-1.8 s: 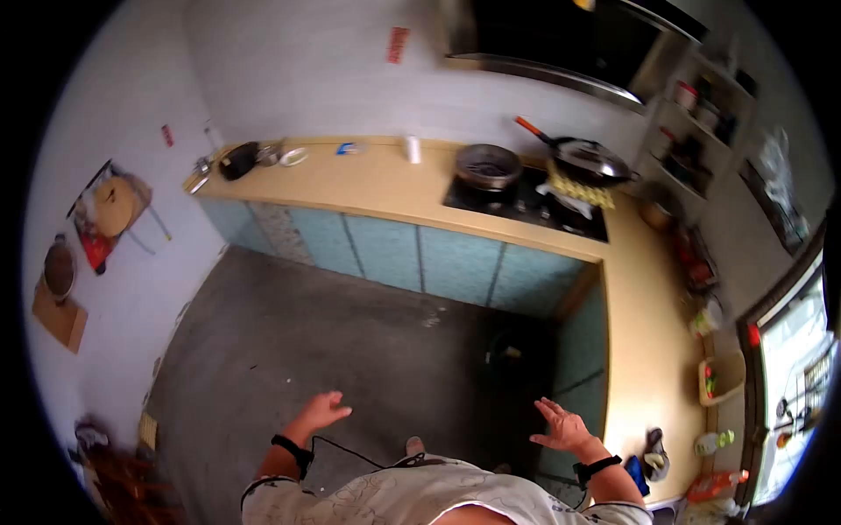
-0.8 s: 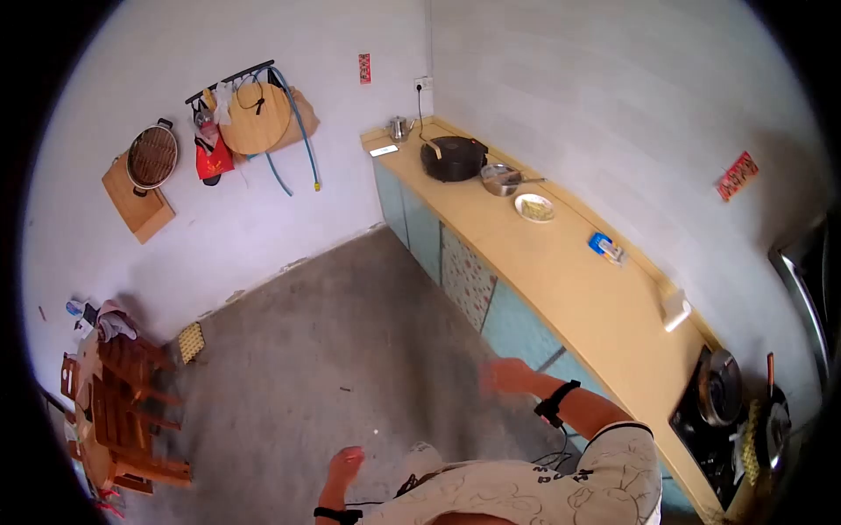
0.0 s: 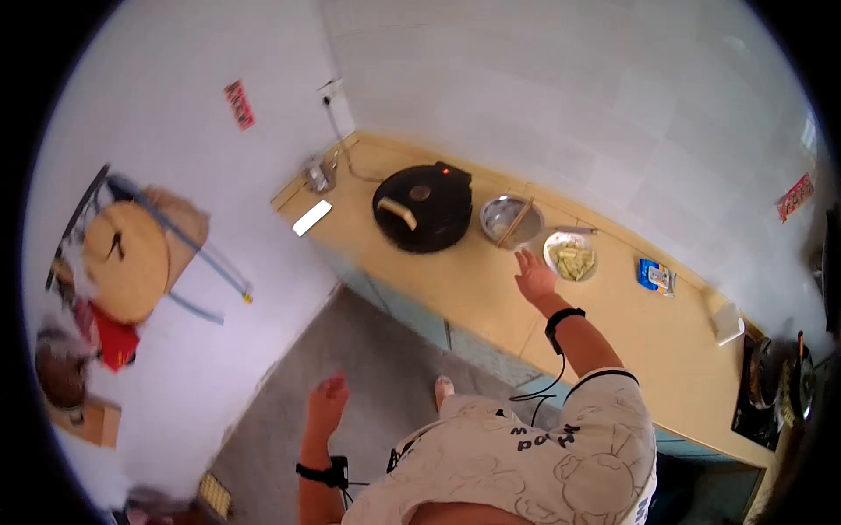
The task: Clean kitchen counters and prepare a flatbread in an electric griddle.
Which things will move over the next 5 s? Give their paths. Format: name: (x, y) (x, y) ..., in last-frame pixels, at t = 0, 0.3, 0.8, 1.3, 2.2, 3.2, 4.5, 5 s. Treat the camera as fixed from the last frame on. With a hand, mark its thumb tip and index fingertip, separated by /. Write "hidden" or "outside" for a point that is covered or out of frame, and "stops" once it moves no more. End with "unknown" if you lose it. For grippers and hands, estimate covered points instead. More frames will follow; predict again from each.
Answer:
pair of wooden chopsticks: (515, 222) (516, 222) (560, 262) (582, 303) (467, 303) (432, 209) hidden (387, 217)
white plate of flatbreads: (570, 257) (570, 257) (570, 257) (571, 259) (463, 272) stops
black electric griddle lid: (422, 203) (422, 203) (422, 203) (422, 203) (423, 199) (454, 139) (471, 126) (471, 126)
left hand: (347, 391)/(341, 382) (340, 326)/(337, 322) (379, 268)/(379, 265) (373, 221)/(374, 215) (382, 210)/(384, 204) (439, 102)/(438, 109) (336, 114)/(351, 117) (311, 144)/(323, 146)
right hand: (517, 277)/(519, 254) (500, 249)/(502, 224) (533, 250)/(535, 248) (552, 272)/(554, 275) (445, 289)/(448, 284) (438, 210)/(442, 216) (397, 221)/(401, 215) (379, 225)/(383, 222)

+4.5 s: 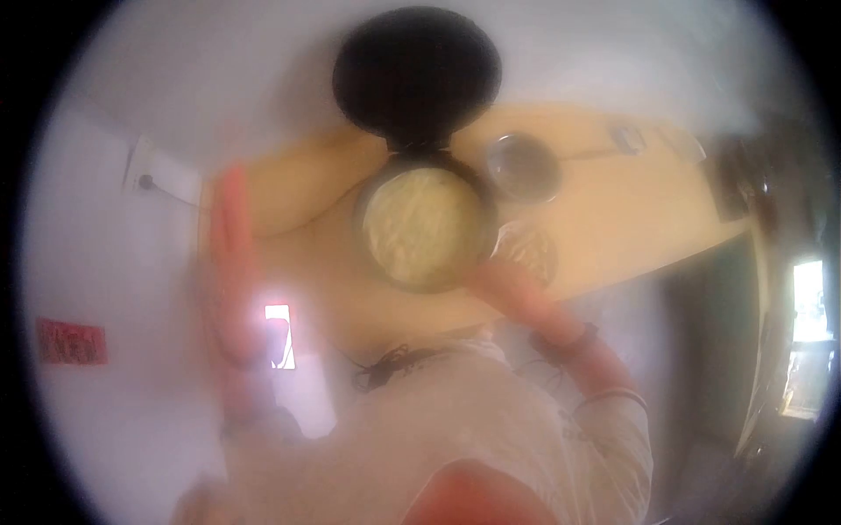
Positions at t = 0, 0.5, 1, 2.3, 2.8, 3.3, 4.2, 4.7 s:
pair of wooden chopsticks: hidden (462, 297) (453, 178) (412, 262) (409, 242) (470, 191) (562, 266) (611, 276)
cooked scallion flatbread: (423, 226) (421, 226) (413, 194) (386, 208) (393, 199) (428, 181) (521, 246) (521, 246)
left hand: (212, 211)/(230, 187) (216, 293)/(226, 268) (227, 280)/(235, 258) (234, 285)/(242, 267) (235, 282)/(243, 264) (244, 278)/(252, 260) (315, 233)/(323, 213) (310, 239)/(318, 221)
right hand: (475, 290)/(469, 276) (467, 316)/(458, 305) (461, 181)/(457, 174) (423, 286)/(416, 272) (428, 277)/(409, 264) (496, 190)/(492, 181) (589, 271)/(583, 268) (600, 265)/(597, 263)

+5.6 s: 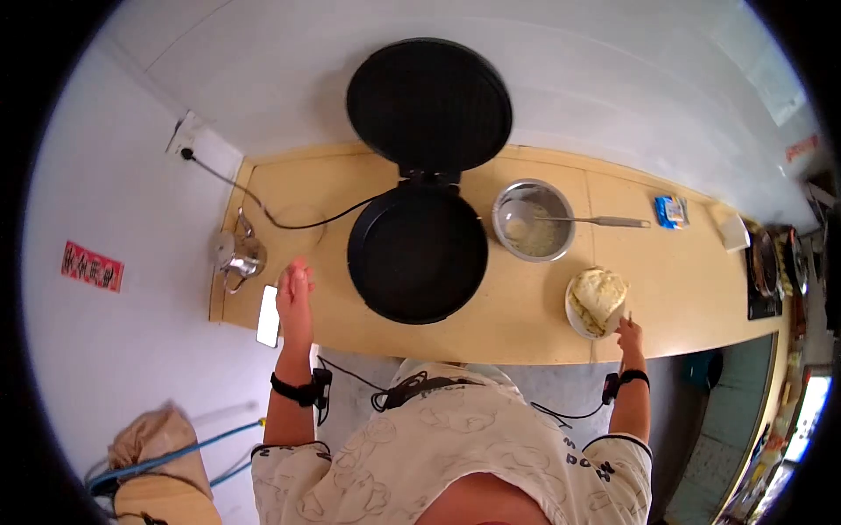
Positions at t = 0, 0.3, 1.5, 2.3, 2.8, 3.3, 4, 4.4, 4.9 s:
pair of wooden chopsticks: (629, 328) (640, 353) (596, 411) (596, 428) (594, 433) (593, 435) (603, 417) (601, 397) (619, 358)
steel oil pot with spout: (240, 253) (240, 253) (245, 245) (311, 246) (320, 238) (323, 231) (270, 234) (226, 259) (226, 267)
left hand: (294, 267)/(299, 257) (217, 284)/(223, 283) (222, 266)/(233, 265) (272, 246)/(278, 252) (279, 234)/(286, 239) (279, 229)/(288, 234) (236, 249)/(251, 246) (211, 278)/(220, 276) (216, 284)/(223, 279)
right hand: (621, 313)/(617, 319) (637, 333)/(633, 337) (605, 384)/(602, 385) (609, 402)/(604, 403) (610, 408)/(604, 409) (608, 409)/(604, 409) (619, 388)/(615, 387) (614, 366)/(610, 366) (613, 360)/(609, 360)

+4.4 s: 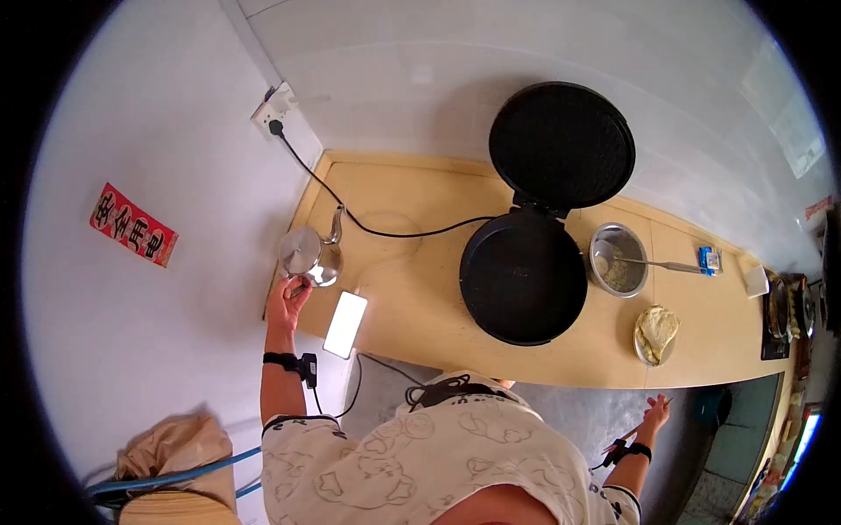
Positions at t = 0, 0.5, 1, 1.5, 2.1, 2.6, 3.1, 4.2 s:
pair of wooden chopsticks: (649, 419) (673, 381) (699, 326) (702, 275) (697, 344) (688, 364) (666, 366) (634, 388)
steel oil pot with spout: (310, 256) (296, 265) stops
steel mixing bowl: (618, 260) (618, 260) (618, 260) (618, 260) (628, 264) (595, 269) (542, 266) (533, 230)
long-handled steel ladle: (650, 264) (650, 264) (650, 264) (645, 276) (657, 289) (621, 304) (588, 291) (575, 293)
left hand: (286, 274)/(295, 274) (279, 282)/(286, 277) (285, 287)/(281, 287) (603, 297)/(601, 299) (609, 280)/(606, 278) (557, 286)/(557, 282) (496, 283)/(499, 280) (492, 249)/(496, 249)
right hand: (662, 391)/(657, 392) (663, 385)/(659, 385) (698, 309)/(700, 305) (673, 285)/(679, 279) (677, 334)/(678, 326) (658, 355)/(660, 333) (629, 354)/(630, 329) (603, 361)/(613, 331)

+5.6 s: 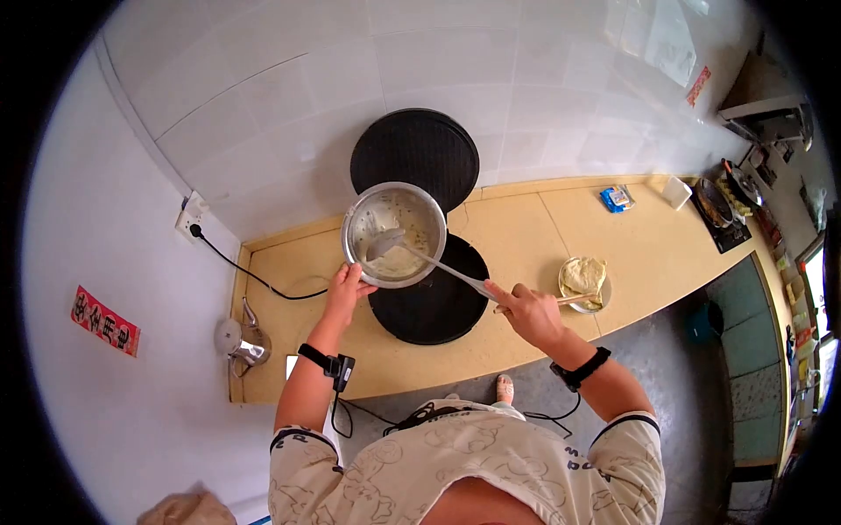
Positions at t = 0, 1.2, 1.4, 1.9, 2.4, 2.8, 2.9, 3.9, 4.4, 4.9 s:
pair of wooden chopsticks: (549, 303) (557, 315) (556, 317) (554, 317) (553, 322) (555, 331) (552, 327) (538, 321) (551, 323) (554, 336)
steel mixing bowl: (394, 235) (399, 235) (402, 236) (408, 233) (414, 226) (408, 230) (411, 233) (414, 228) stops
long-handled steel ladle: (442, 266) (461, 252) (462, 257) (467, 260) (465, 265) (467, 275) (467, 267) (465, 256) (467, 269) (470, 282)
left hand: (356, 258)/(365, 257) (366, 259)/(373, 261) (368, 260)/(373, 262) (376, 262)/(370, 252) (378, 260)/(372, 250) (369, 258)/(366, 249) (370, 257)/(368, 253) (372, 252)/(376, 257) (376, 254)/(371, 248) (375, 251)/(368, 235)
right hand: (502, 301)/(487, 273) (511, 306)/(505, 276) (511, 309)/(505, 279) (511, 310)/(505, 281) (511, 315)/(505, 288) (520, 325)/(512, 301) (515, 322)/(509, 295) (503, 314)/(505, 283) (517, 315)/(508, 290) (516, 329)/(509, 303)

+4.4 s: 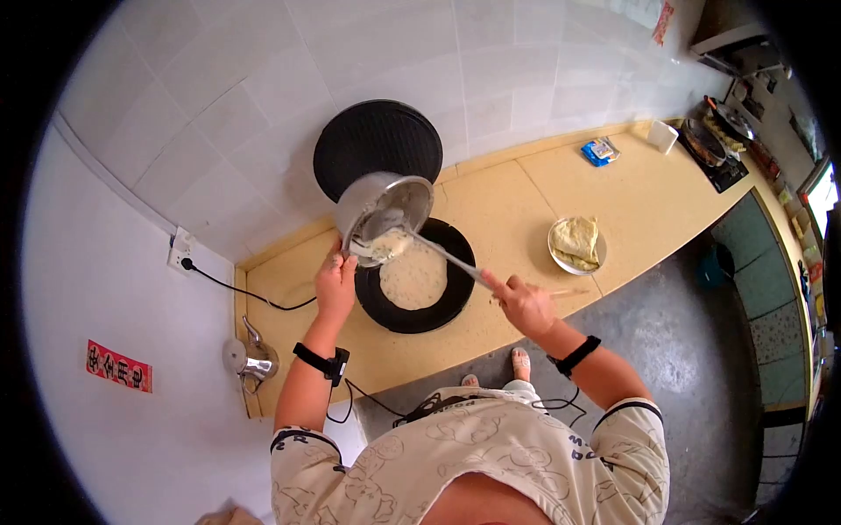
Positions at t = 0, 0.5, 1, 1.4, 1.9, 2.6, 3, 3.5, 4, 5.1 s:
pair of wooden chopsticks: (539, 294) (545, 306) (541, 308) (543, 291) (521, 300) (477, 312) (524, 286) (529, 291) (509, 301) (552, 328)
long-handled steel ladle: (443, 252) (449, 264) (456, 264) (453, 249) (433, 251) (416, 257) (429, 233) (438, 247) (433, 249) (468, 284)
right hand: (502, 291)/(488, 266) (505, 304)/(491, 280) (515, 299)/(500, 278) (505, 290)/(494, 268) (488, 299)/(480, 273) (460, 314)/(462, 280) (487, 284)/(480, 258) (496, 293)/(487, 270) (486, 302)/(483, 277) (521, 325)/(515, 304)

